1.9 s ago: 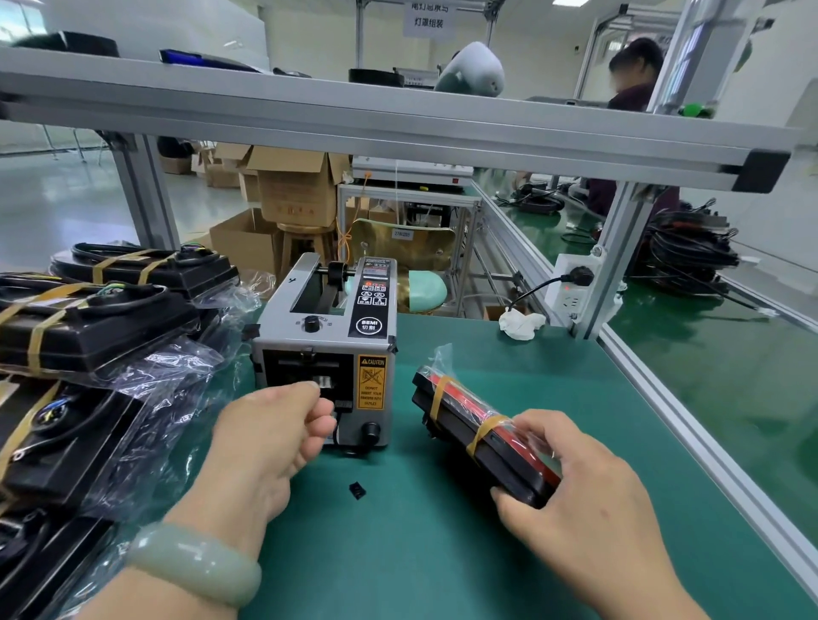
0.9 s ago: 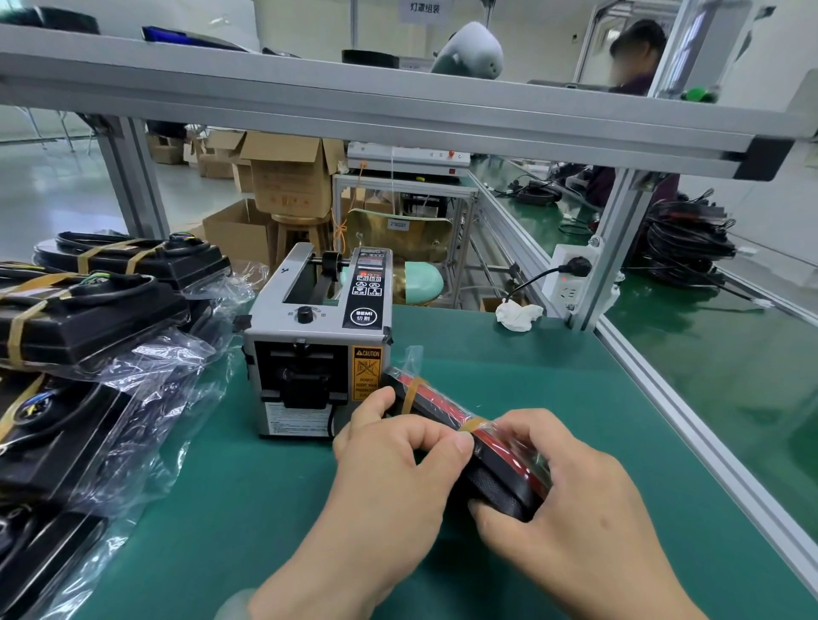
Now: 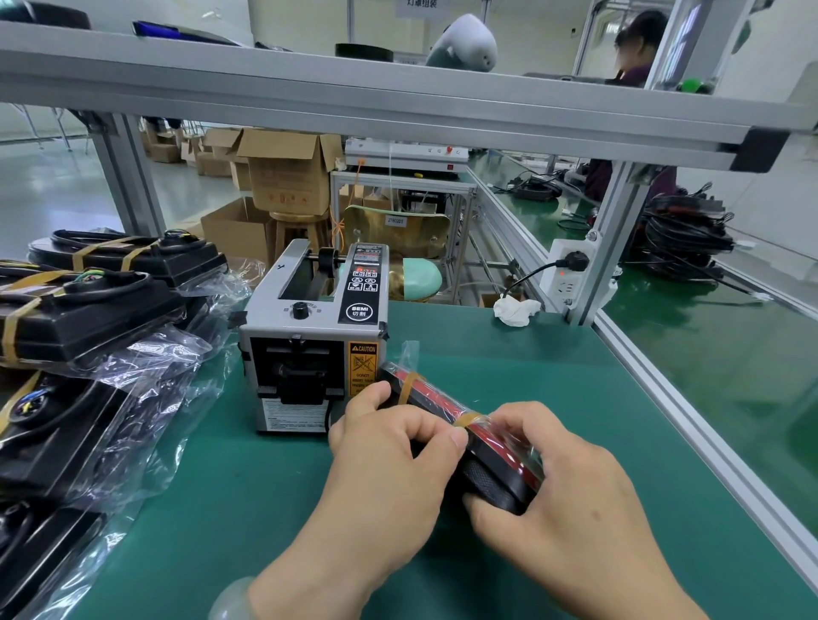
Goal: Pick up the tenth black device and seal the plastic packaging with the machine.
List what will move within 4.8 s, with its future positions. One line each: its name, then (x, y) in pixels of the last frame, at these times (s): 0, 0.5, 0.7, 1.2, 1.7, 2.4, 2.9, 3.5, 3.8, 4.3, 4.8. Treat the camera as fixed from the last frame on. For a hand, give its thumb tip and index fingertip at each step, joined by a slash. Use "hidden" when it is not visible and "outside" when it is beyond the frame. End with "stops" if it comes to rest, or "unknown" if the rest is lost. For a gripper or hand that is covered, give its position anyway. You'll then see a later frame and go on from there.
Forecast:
black and red lamp unit with yellow bands and clear plastic wrap: (463, 438) (463, 439) (463, 440) (472, 437) (493, 451) (462, 415) (496, 419) (492, 427) stops
left hand: (459, 426)/(468, 443) (483, 434)/(472, 422) (474, 435)/(416, 412) (469, 444)/(416, 363) (477, 503)/(503, 374) (452, 454)/(437, 384) (379, 412)/(370, 386) (290, 352)/(290, 364) (290, 366)/(293, 368) (340, 388)/(344, 406) (297, 355)/(299, 363)
right hand: (472, 509)/(482, 431) (473, 508)/(483, 435) (478, 508)/(480, 430) (486, 506)/(486, 427) (480, 516)/(484, 402) (518, 465)/(494, 372) (503, 455)/(511, 383) (494, 466)/(498, 397) (488, 466)/(491, 398) (485, 471)/(500, 399) (477, 473)/(495, 405)

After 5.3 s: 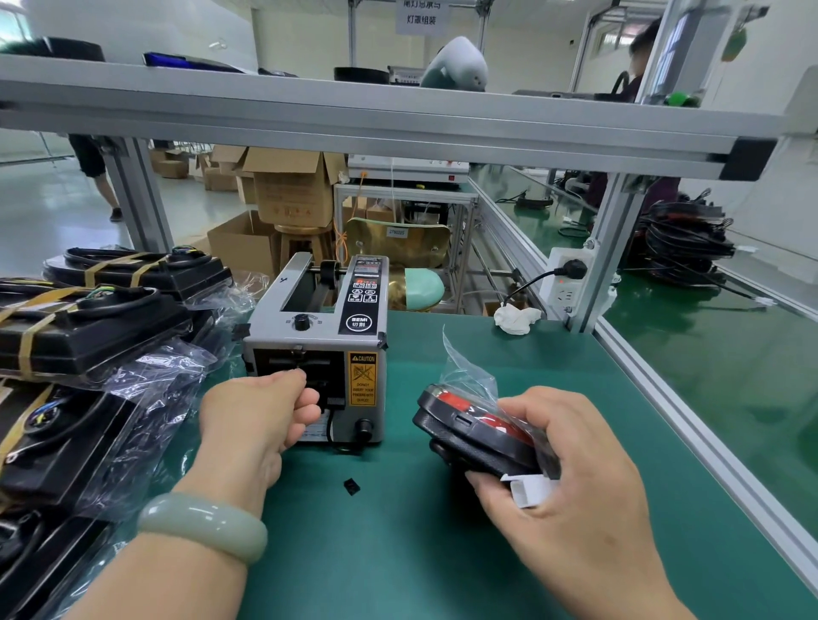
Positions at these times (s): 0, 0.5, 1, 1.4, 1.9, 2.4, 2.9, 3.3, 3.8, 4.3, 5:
black and red lamp unit with yellow bands and clear plastic wrap: (483, 435) (487, 432) (484, 432) (489, 429) (480, 443) (474, 444) (473, 446) (472, 447) (462, 450) (460, 451) (463, 480)
left hand: (297, 367)/(299, 373) (288, 370)/(289, 382) (290, 374)/(298, 380) (329, 385)/(318, 407) (439, 411)/(437, 451) (441, 417)/(452, 447) (444, 421)/(434, 459) (446, 430)/(439, 465) (453, 441)/(432, 382) (378, 410)/(427, 425) (450, 473)/(461, 452)
right hand: (474, 480)/(491, 411) (477, 474)/(494, 408) (475, 476)/(492, 409) (479, 474)/(494, 407) (479, 479)/(483, 410) (476, 482)/(479, 412) (473, 481)/(478, 413) (472, 486)/(477, 414) (464, 486)/(470, 417) (483, 510)/(475, 401) (478, 592)/(473, 465)

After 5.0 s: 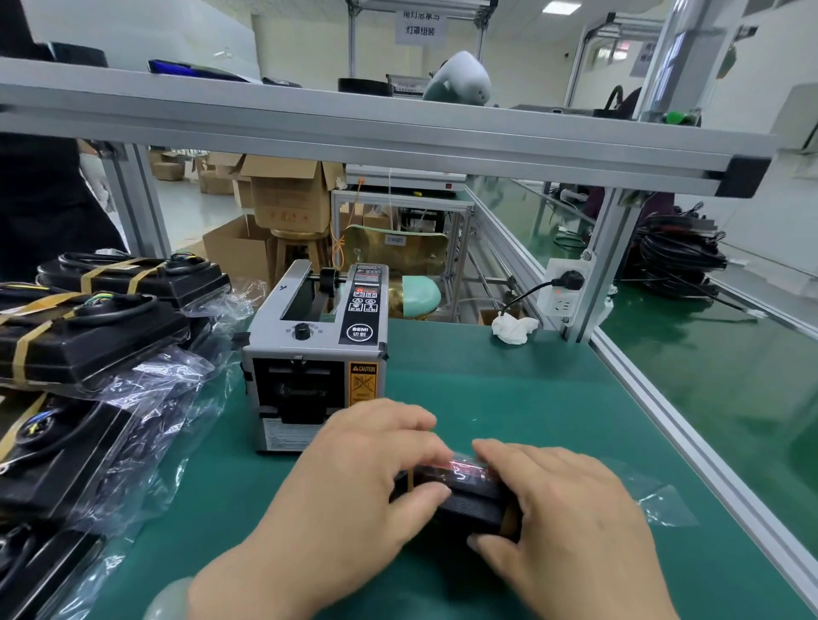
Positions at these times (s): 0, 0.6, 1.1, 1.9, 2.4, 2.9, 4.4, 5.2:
black and red lamp unit with yellow bands and clear plastic wrap: (465, 493) (453, 486) (446, 490) (447, 490) (445, 490) (444, 492) (445, 500) (447, 506)
left hand: (453, 487)/(464, 465) (440, 424)/(440, 438) (344, 395)/(359, 402) (299, 377)/(298, 392) (292, 395)/(293, 404) (296, 374)/(297, 387) (408, 469)/(426, 486) (419, 471)/(429, 480)
right hand: (480, 608)/(474, 478) (479, 585)/(451, 453) (468, 594)/(439, 466) (475, 599)/(440, 469) (474, 602)/(440, 474) (474, 602)/(441, 475) (448, 610)/(427, 479) (449, 607)/(425, 472)

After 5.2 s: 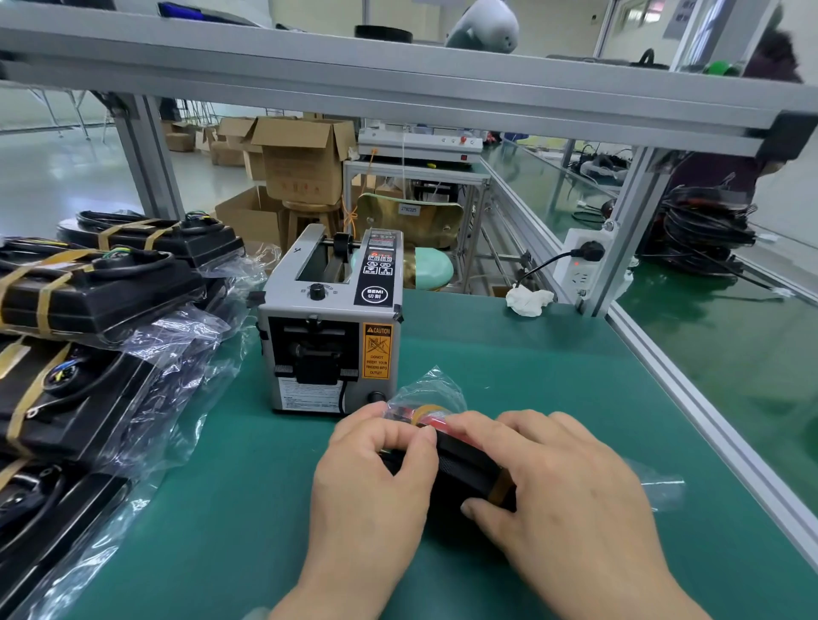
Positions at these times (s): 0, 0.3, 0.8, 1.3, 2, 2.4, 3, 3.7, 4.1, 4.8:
black and red lamp unit with yellow bands and clear plastic wrap: (460, 463) (462, 465) (460, 464) (455, 456) (455, 453) (458, 448) (471, 429) (472, 461) (473, 444) (500, 415)
left hand: (432, 429)/(443, 437) (430, 430)/(437, 461) (434, 436)/(434, 459) (407, 428)/(400, 397) (409, 424)/(417, 392) (421, 402)/(440, 381) (391, 382)/(411, 374) (466, 488)/(478, 415) (451, 468)/(469, 376) (309, 344)/(312, 356)
right hand: (459, 557)/(439, 431) (460, 560)/(440, 435) (461, 558)/(438, 435) (460, 544)/(442, 430) (466, 539)/(443, 426) (471, 516)/(450, 419) (501, 504)/(513, 359) (531, 421)/(524, 420) (471, 509)/(475, 400) (493, 454)/(516, 381)

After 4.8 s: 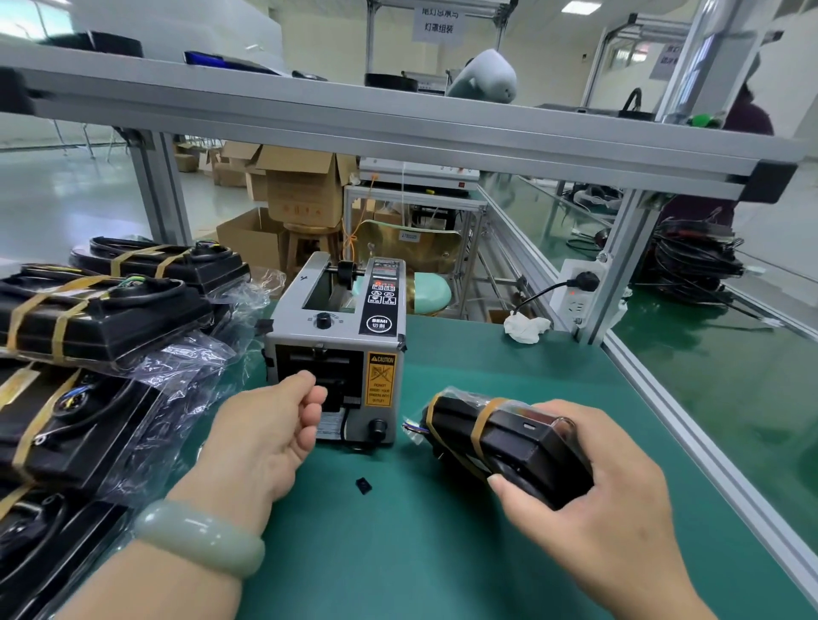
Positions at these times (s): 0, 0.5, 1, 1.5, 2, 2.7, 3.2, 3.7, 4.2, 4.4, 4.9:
black and red lamp unit with yellow bands and clear plastic wrap: (502, 447) (495, 453) (477, 471) (449, 481) (449, 485) (447, 486) (442, 486) (455, 480) (506, 461) (506, 456) (490, 488)
left hand: (313, 372)/(317, 384) (313, 371)/(318, 375) (383, 404)/(384, 430) (441, 434)/(453, 468) (442, 443)/(448, 488) (451, 451)/(461, 478) (459, 463)/(417, 425) (530, 559)/(455, 419) (425, 482)/(414, 359) (399, 443)/(426, 379) (405, 393)/(393, 374)
right hand: (496, 487)/(518, 414) (483, 492)/(509, 418) (479, 515)/(490, 427) (424, 508)/(454, 432) (424, 505)/(450, 435) (429, 502)/(454, 436) (424, 501)/(450, 439) (434, 508)/(463, 434) (600, 486)/(563, 399) (596, 464)/(545, 402) (596, 475)/(499, 415)

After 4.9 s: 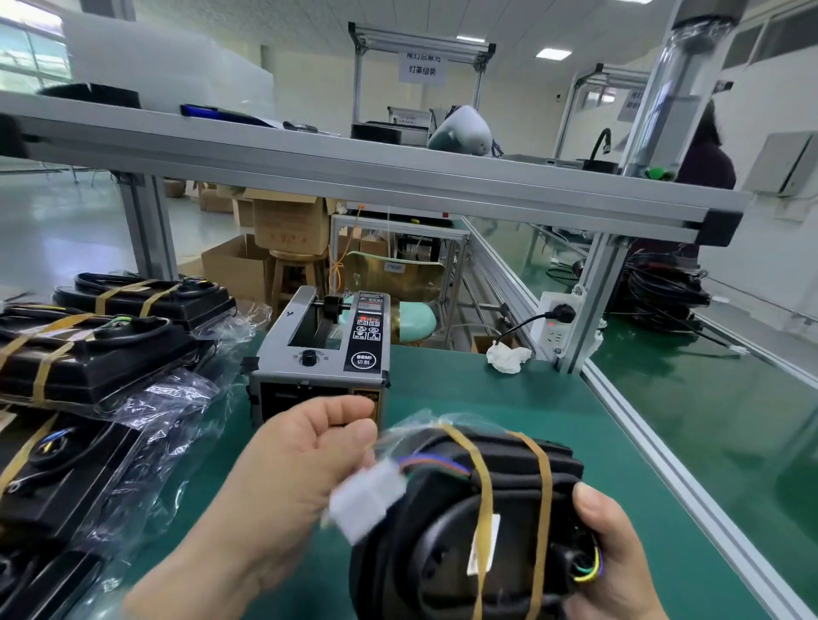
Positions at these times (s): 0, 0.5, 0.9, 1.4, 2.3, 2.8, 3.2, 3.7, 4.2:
black and red lamp unit with yellow bands and clear plastic wrap: (470, 527) (512, 490) (483, 488) (471, 445) (378, 392) (345, 368) (169, 235) (48, 285) (85, 293)
left hand: (388, 432)/(377, 413) (389, 347)/(403, 389) (406, 377)/(417, 385) (450, 468)/(432, 430) (305, 412)/(343, 401) (284, 394)/(314, 375) (73, 218)/(117, 225) outside outside
right hand: (569, 512)/(480, 451) (609, 496)/(530, 450) (591, 501)/(518, 452) (574, 435)/(512, 420) (459, 500)/(484, 497) (462, 498)/(483, 484) (514, 458)/(507, 473) (494, 467)/(489, 485) (488, 474)/(484, 486)

